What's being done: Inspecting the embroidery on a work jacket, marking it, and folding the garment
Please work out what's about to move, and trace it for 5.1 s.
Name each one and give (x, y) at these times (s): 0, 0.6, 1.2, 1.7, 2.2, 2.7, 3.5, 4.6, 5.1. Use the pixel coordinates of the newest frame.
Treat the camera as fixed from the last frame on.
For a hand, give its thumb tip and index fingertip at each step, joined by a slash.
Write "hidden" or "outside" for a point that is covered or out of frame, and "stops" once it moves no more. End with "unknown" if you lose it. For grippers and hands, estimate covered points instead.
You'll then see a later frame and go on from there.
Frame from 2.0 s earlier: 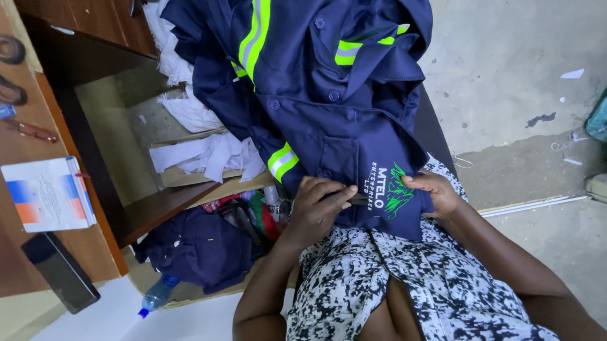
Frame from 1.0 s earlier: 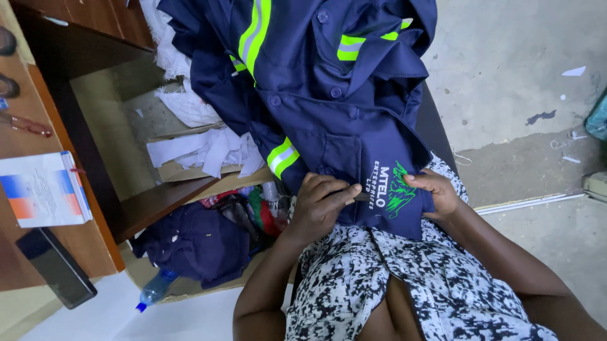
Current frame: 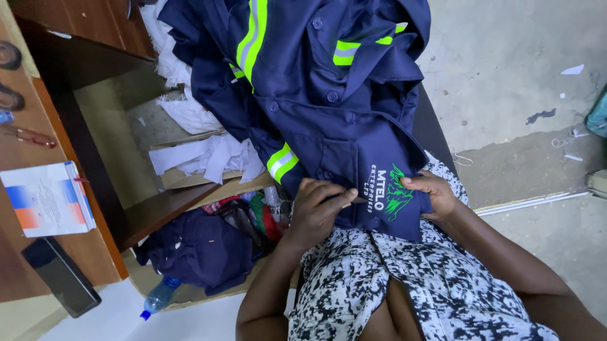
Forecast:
left hand: (346, 201)/(357, 190) (347, 200)/(356, 185) (349, 200)/(355, 186) (345, 198)/(356, 184) (345, 198)/(354, 181) (346, 188)/(357, 177) (344, 195)/(352, 179) (342, 195)/(352, 183) (341, 195)/(349, 184)
right hand: (407, 191)/(403, 183) (404, 185)/(392, 176) (396, 200)/(395, 181) (400, 187)/(385, 179) (404, 187)/(390, 170) (403, 204)/(400, 180) (404, 193)/(387, 175) (401, 187)/(385, 172) (396, 187)/(378, 170)

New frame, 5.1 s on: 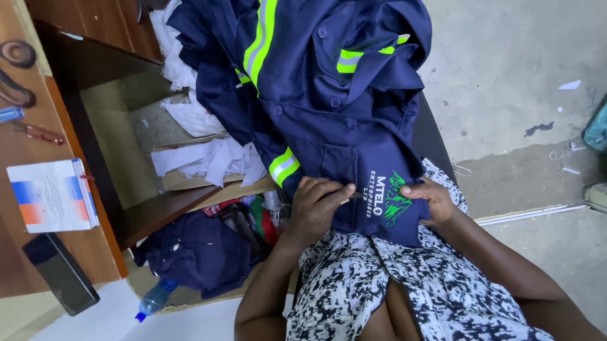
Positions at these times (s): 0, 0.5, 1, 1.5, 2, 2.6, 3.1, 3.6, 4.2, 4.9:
navy work jacket with reflective stripes: (328, 112) (324, 112) (355, 132) (342, 103) (346, 109) (347, 109) (347, 111) stops
small thread snips: (349, 195) (353, 212) (385, 243) (366, 209) (369, 207) (366, 209) (369, 212) (366, 207) stops
left hand: (347, 197)/(356, 186) (355, 219)/(360, 198) (387, 256)/(395, 224) (367, 210)/(373, 202) (368, 207)/(373, 200) (365, 220)/(371, 197) (372, 221)/(376, 200) (367, 212)/(369, 197) (366, 203)/(370, 197) (361, 203)/(370, 201)
right hand: (400, 191)/(382, 175) (409, 202)/(392, 183) (434, 197)/(400, 178) (420, 175)/(405, 176) (419, 181)/(395, 178) (423, 185)/(397, 179) (420, 184)/(397, 180) (416, 187)/(394, 185) (415, 186)/(405, 183) (413, 189)/(402, 165)

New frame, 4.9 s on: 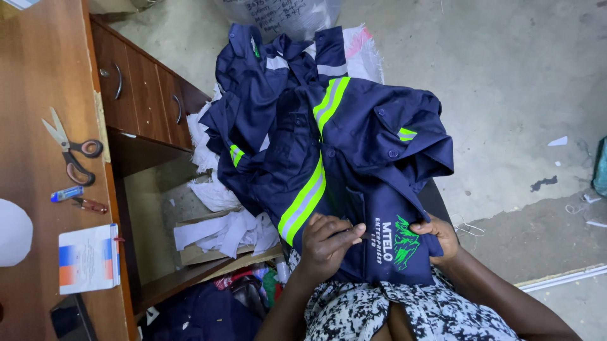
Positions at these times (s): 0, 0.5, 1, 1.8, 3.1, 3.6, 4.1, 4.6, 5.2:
small thread snips: (359, 234) (357, 222) (354, 224) (357, 228) (355, 222) (345, 220) (358, 226) stops
left hand: (359, 233)/(363, 226) (360, 224)/(359, 213) (354, 222)/(356, 215) (354, 232)/(360, 216) (356, 224)/(362, 213) (347, 226)/(344, 208) (362, 230)/(361, 212) (356, 237)/(358, 218) (357, 232)/(360, 221)
right hand: (412, 230)/(400, 211) (406, 241)/(386, 216) (406, 234)/(386, 209) (406, 237)/(385, 209) (410, 234)/(406, 213) (414, 233)/(407, 213) (410, 232)/(403, 215) stops

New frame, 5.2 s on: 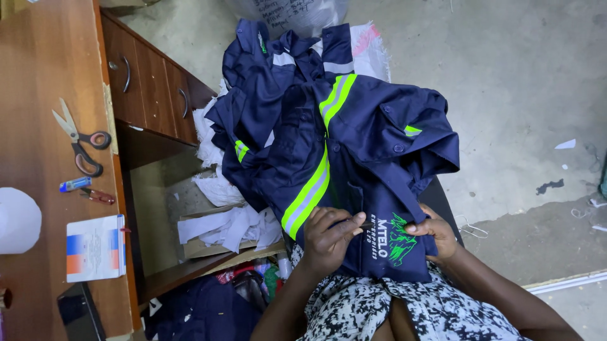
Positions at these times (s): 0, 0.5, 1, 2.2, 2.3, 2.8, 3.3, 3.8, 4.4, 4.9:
right hand: (411, 230)/(404, 210) (412, 231)/(411, 214) (415, 239)/(416, 232) (413, 228)/(409, 213) (411, 235)/(413, 226) (417, 221)/(414, 209) (412, 233)/(414, 223) (413, 229)/(413, 222) (411, 234)/(410, 220) (414, 213)/(408, 198)

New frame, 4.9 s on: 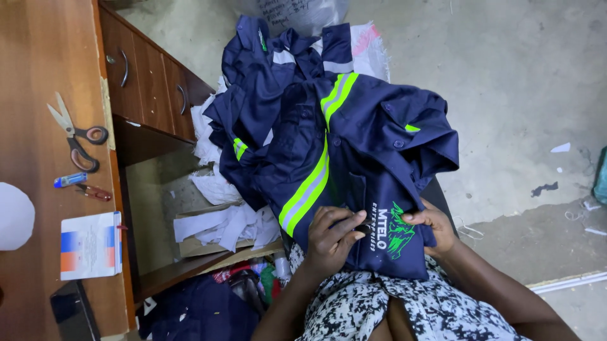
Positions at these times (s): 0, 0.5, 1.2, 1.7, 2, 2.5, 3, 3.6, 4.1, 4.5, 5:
right hand: (413, 213)/(407, 198) (409, 222)/(404, 207) (410, 220)/(404, 203) (410, 227)/(408, 216) (409, 227)/(409, 215) (406, 219)/(393, 201) (406, 218)/(392, 195) (406, 234)/(405, 220) (404, 227)/(403, 214) (405, 231)/(403, 219) (404, 236)/(403, 218)

